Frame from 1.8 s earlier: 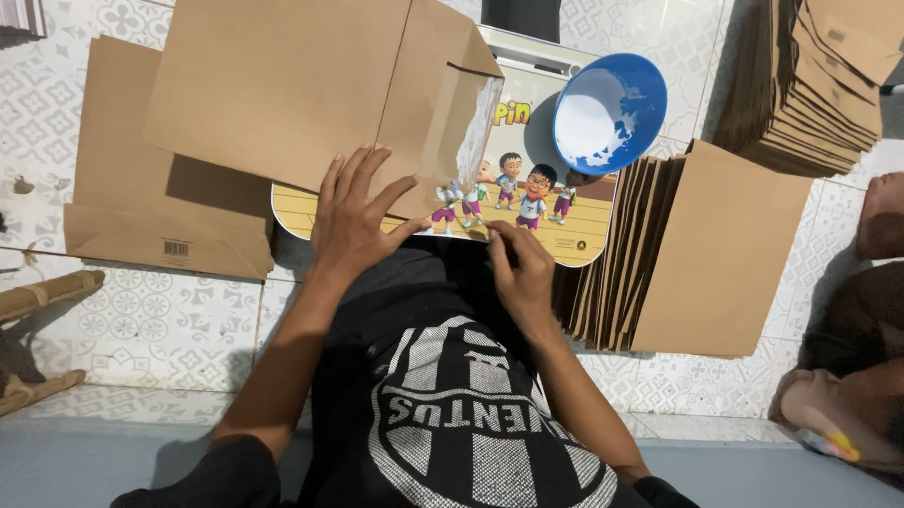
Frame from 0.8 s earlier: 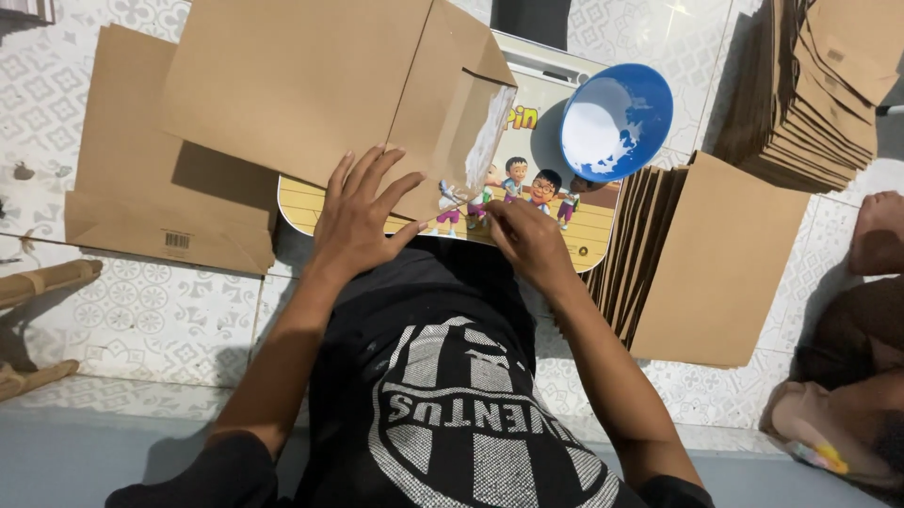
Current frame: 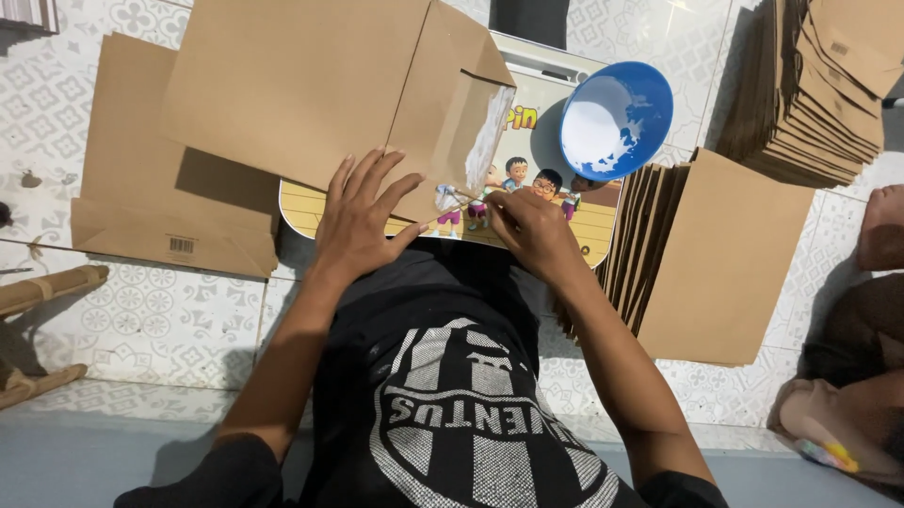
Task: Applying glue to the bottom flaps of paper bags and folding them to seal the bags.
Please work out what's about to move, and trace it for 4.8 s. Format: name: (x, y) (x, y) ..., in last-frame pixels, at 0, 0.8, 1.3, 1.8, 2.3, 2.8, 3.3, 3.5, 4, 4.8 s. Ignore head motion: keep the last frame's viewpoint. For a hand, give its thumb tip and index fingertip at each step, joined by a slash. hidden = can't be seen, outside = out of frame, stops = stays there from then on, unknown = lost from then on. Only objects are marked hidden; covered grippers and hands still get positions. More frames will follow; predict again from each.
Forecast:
thin glue brush: (479, 200) (476, 204) (475, 219) (454, 236) (461, 227) (490, 216) (461, 219) (471, 213) (461, 215) (585, 173)
left hand: (426, 224)/(420, 177) (408, 217)/(417, 178) (408, 218)/(416, 179) (410, 222)/(416, 179) (417, 224)/(418, 177) (417, 221)/(418, 174) (417, 222)/(420, 176) (415, 224)/(418, 177) (411, 208)/(413, 174) (420, 164)/(422, 115)
right hand: (491, 207)/(486, 201) (483, 218)/(480, 207) (488, 239)/(484, 225) (468, 257)/(462, 243) (476, 252)/(472, 238) (503, 235)/(499, 223) (474, 239)/(472, 227) (483, 231)/(479, 218) (470, 232)/(468, 220) (601, 196)/(595, 187)

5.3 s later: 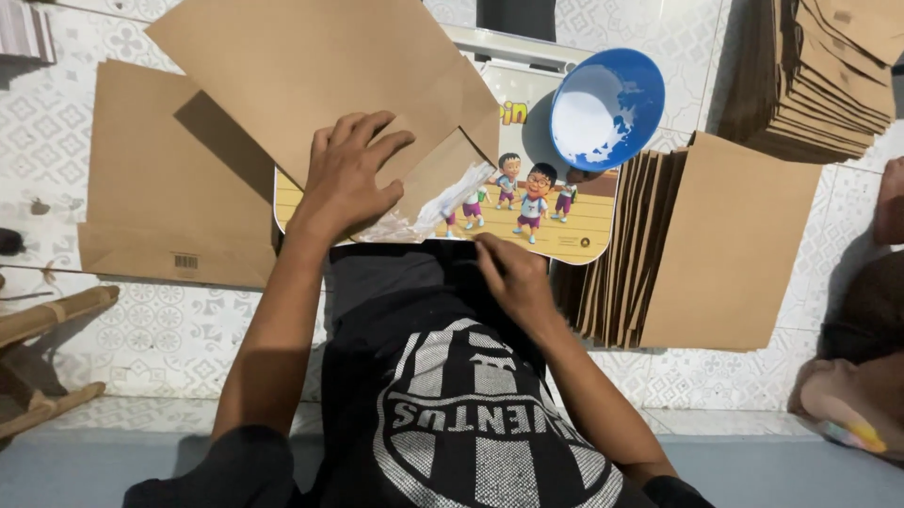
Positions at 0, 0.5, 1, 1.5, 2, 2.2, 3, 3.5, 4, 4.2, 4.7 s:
brown paper bag: (328, 87) (325, 89) (327, 88) (326, 89) (332, 86) (338, 81) (382, 74) stops
thin glue brush: (465, 231) (446, 249) (435, 251) (486, 206) (496, 202) (506, 199) (626, 172) (638, 161) (649, 155) (645, 154) (513, 212)
left hand: (397, 190)/(408, 141) (391, 190)/(407, 142) (391, 190)/(405, 143) (392, 191)/(404, 143) (394, 192)/(406, 145) (389, 193)/(406, 149) (419, 170)/(438, 139) (424, 163)/(454, 143) (418, 161)/(451, 151) stops
right hand: (478, 251)/(475, 238) (463, 266)/(457, 254) (449, 267)/(443, 252) (498, 224)/(495, 212) (504, 218)/(501, 207) (520, 218)/(516, 207) (643, 185)/(642, 178) (663, 179)/(655, 175) (671, 185)/(659, 179) (667, 185)/(652, 179) (533, 221)/(526, 219)

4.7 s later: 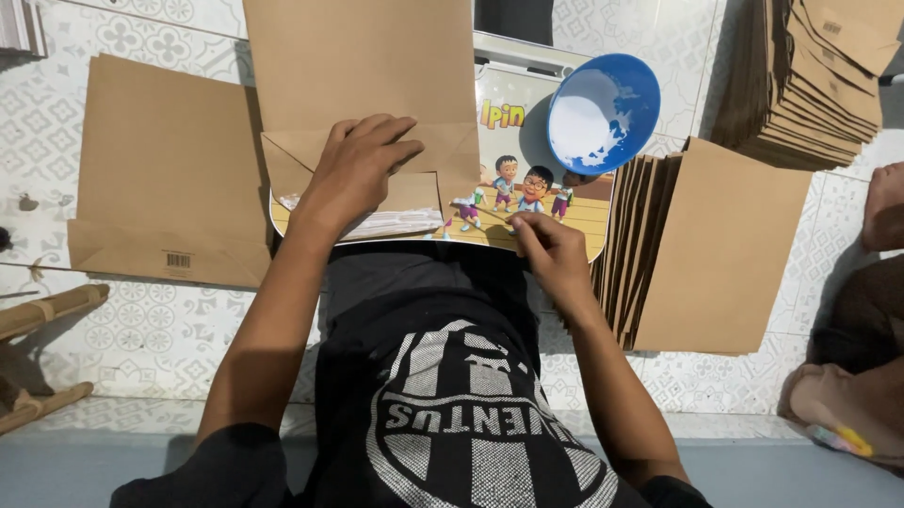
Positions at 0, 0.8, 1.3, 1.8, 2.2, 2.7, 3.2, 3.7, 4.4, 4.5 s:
thin glue brush: (492, 214) (481, 224) (479, 228) (482, 223) (481, 224) (491, 202) (488, 203) (483, 204) (503, 200) (495, 204)
left hand: (395, 165)/(424, 153) (433, 175)/(428, 152) (435, 173)/(422, 144) (434, 173)/(423, 144) (428, 172)/(431, 154) (423, 166)/(433, 151) stops
right hand: (511, 224)/(505, 221) (498, 232)/(494, 225) (495, 240)/(491, 232) (498, 233)/(495, 228) (494, 227)/(494, 226) (511, 211)/(504, 206) (507, 209)/(501, 207) (501, 210)/(495, 207) (519, 213)/(516, 206) (511, 214)/(506, 209)

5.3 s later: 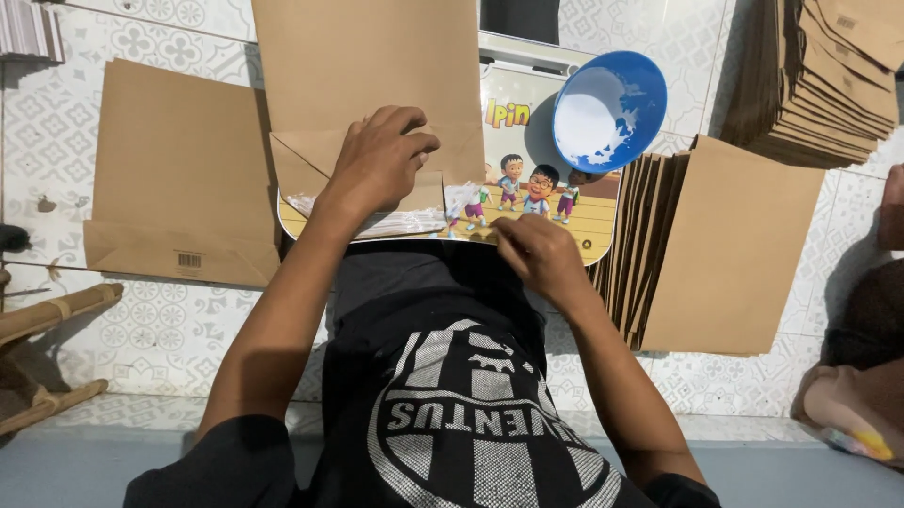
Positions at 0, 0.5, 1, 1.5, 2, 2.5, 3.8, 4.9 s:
brown paper bag: (369, 79) (367, 75) (367, 74) (367, 74) (368, 74) (381, 56) (449, 53) (425, 60)
thin glue brush: (487, 226) (492, 216) (483, 228) (499, 207) (498, 210) (638, 143) (591, 158) (591, 158)
left hand: (420, 158)/(433, 150) (421, 161)/(433, 147) (422, 161)/(433, 149) (424, 163)/(435, 150) (425, 163)/(435, 150) (305, 137)/(322, 125) (344, 198)/(359, 132) (344, 158)/(333, 97)
right hand: (500, 230)/(497, 226) (508, 222)/(505, 217) (496, 236)/(494, 229) (515, 220)/(511, 213) (511, 221)/(508, 217) (657, 147)/(655, 146) (499, 206)/(521, 156) (336, 140)/(352, 72)

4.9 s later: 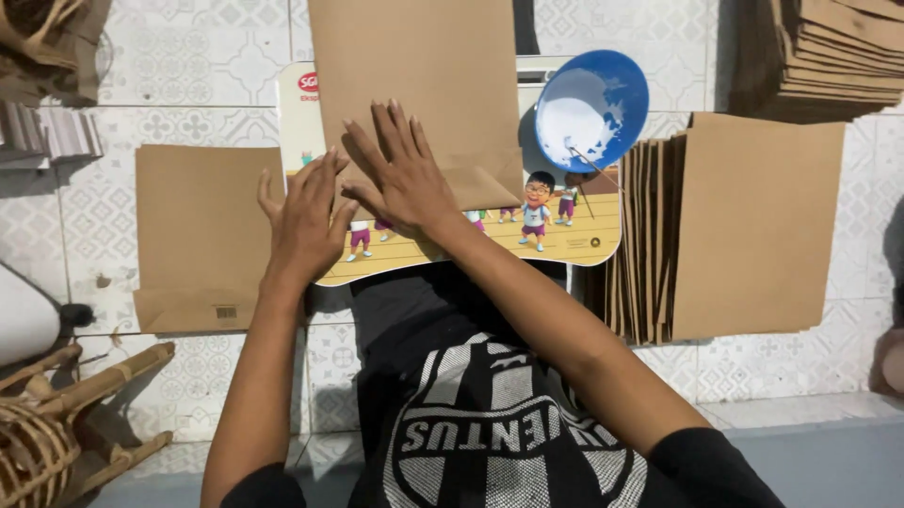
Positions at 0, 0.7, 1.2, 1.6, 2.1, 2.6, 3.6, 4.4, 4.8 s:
brown paper bag: (417, 99) (411, 98) (413, 87) (429, 79) (431, 102) (431, 100) (431, 104) (436, 107) (451, 117)
left hand: (354, 204)/(335, 151) (348, 203)/(339, 155) (499, 189)/(483, 124) (453, 192)/(429, 120) (379, 206)/(372, 169) (380, 207)/(381, 175) (381, 206)/(368, 177) (424, 176)/(414, 136) (426, 181)/(420, 149)
right hand: (344, 188)/(350, 122) (420, 175)/(428, 118) (440, 184)/(439, 124) (442, 170)/(450, 116) (440, 169)/(447, 112) (439, 167)/(447, 110) (438, 173)/(448, 117) (450, 176)/(450, 127) (516, 192)/(510, 155)

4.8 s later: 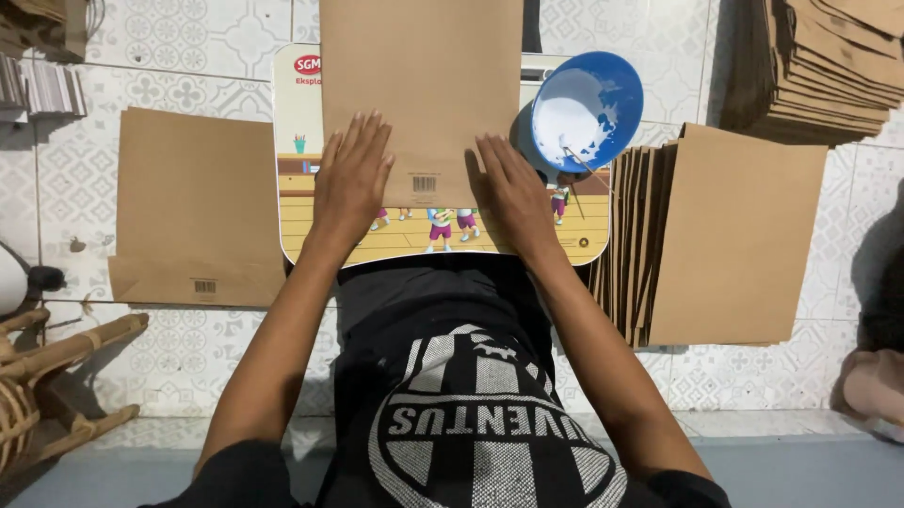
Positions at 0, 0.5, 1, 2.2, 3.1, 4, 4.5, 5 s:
brown paper bag: (421, 93) (427, 110) (427, 137) (324, 166) (193, 210) (185, 322) hidden hidden
left hand: (392, 157)/(388, 125) (416, 217)/(404, 187) (462, 279)/(460, 278) (337, 306)/(310, 281) (185, 275)/(143, 286) (151, 348)/(140, 352) (94, 167)/(88, 145) (234, 123)/(206, 101)
right hand: (484, 177)/(478, 137) (512, 216)/(523, 192) (507, 225)/(514, 200) (361, 47)/(365, 42) (237, 150)/(233, 111) (89, 248)/(38, 223) (303, 42)/(299, 27) (407, 41)/(434, 23)

